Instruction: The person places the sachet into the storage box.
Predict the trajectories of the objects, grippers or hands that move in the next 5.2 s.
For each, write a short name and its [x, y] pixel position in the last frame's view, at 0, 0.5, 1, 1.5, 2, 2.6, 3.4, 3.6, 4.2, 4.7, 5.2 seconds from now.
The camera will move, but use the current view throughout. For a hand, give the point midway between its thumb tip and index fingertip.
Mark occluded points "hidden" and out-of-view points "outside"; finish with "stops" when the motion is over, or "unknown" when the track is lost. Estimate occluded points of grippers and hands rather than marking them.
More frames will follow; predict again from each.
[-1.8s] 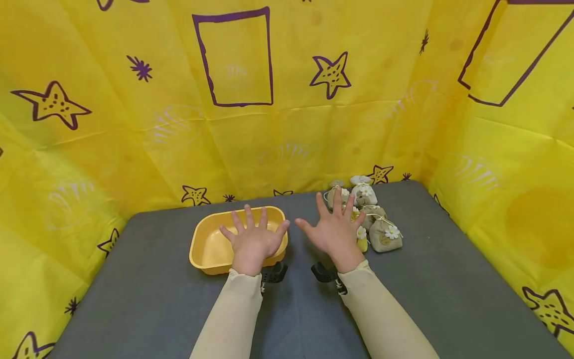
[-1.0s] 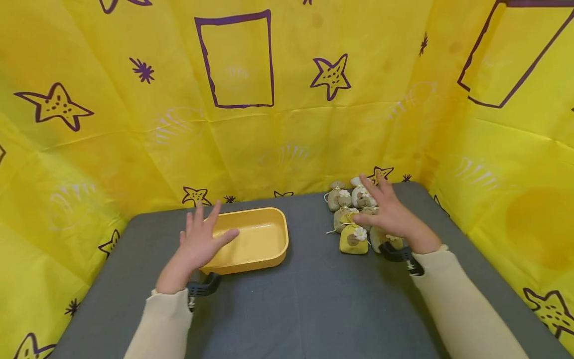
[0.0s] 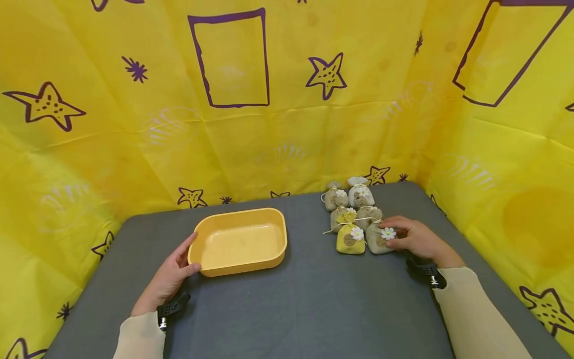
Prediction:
yellow plastic storage box: [239, 242] [240, 243] [243, 243] [250, 243] stops
gray-beige sachet with white flower: [380, 238] [390, 231] [386, 202] [315, 201] [268, 218] [261, 228] [228, 233] stops
left hand: [194, 247] [195, 248] [198, 248] [207, 247] [212, 248] stops
right hand: [381, 236] [395, 232] [390, 206] [320, 205] [270, 223] [259, 229] [222, 233] [223, 233] [264, 230] [362, 240] [390, 238]

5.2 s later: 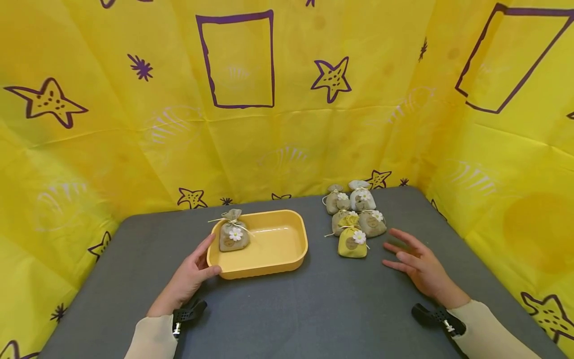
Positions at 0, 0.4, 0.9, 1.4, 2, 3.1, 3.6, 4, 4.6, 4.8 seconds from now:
yellow sachet with white flower: [352, 242] [352, 242] [352, 242] [350, 242] [350, 246] [361, 230] [345, 224] [291, 226] [241, 249] [242, 250]
right hand: [393, 242] [381, 240] [362, 241] [350, 244] [352, 249] [363, 232] [348, 227] [294, 229] [240, 253] [241, 253]

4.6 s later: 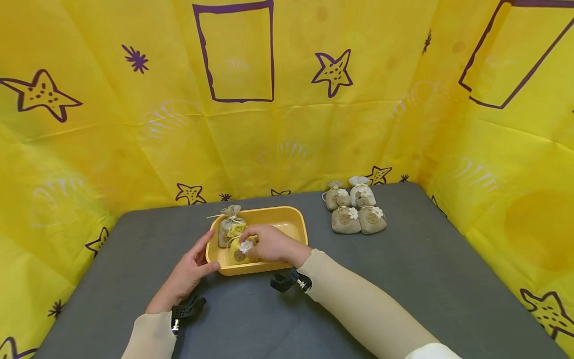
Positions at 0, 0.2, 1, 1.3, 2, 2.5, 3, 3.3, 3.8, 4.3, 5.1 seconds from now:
yellow sachet with white flower: [240, 246] [241, 246] [227, 249] stops
right hand: [240, 250] [240, 250] [225, 252] [236, 244] [312, 245] [379, 245] [398, 218] [385, 210] [369, 218] [372, 220] [382, 221]

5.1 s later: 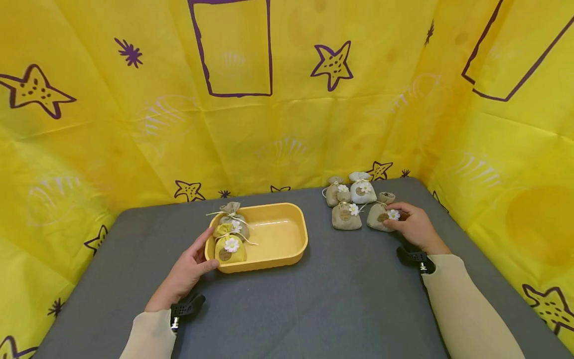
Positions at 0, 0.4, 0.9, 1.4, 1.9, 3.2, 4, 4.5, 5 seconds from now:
burlap sachet with white flower: [382, 215] [389, 202] [343, 210] [271, 223] [262, 227] stops
right hand: [383, 217] [391, 205] [347, 213] [272, 223] [261, 229] [311, 227] [383, 224] [371, 216] [354, 211]

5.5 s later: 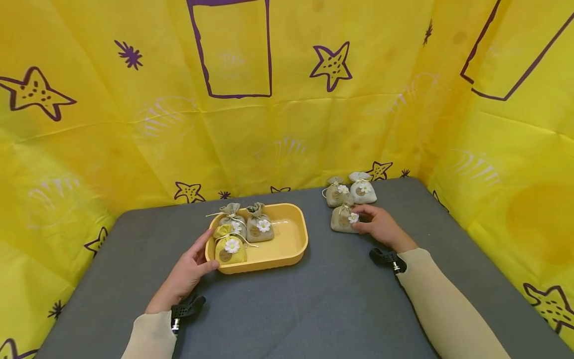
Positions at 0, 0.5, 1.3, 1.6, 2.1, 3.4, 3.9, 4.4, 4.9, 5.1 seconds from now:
burlap sachet with white flower: [344, 218] [345, 220] [348, 212] [342, 209] [289, 222] [256, 243] stops
right hand: [349, 221] [349, 224] [352, 215] [347, 211] [292, 224] [260, 244] [258, 242] [313, 228] [378, 217] [393, 202]

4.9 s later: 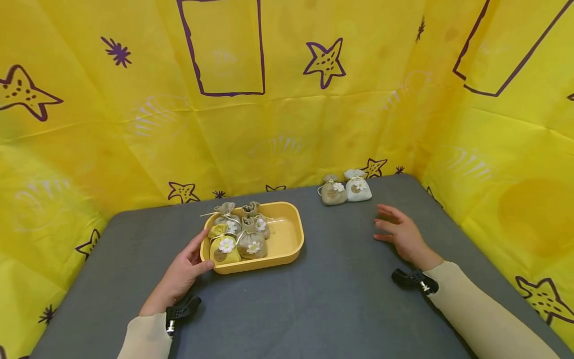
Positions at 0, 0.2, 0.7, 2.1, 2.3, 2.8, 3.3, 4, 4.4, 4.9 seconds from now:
white sachet with white flower: [358, 188] [358, 188] [358, 188] [364, 211] [356, 211] [301, 201] [278, 208] [281, 218] stops
right hand: [373, 214] [388, 199] [366, 183] [366, 211] [358, 211] [303, 203] [277, 210] [282, 212] [291, 210] [322, 219]

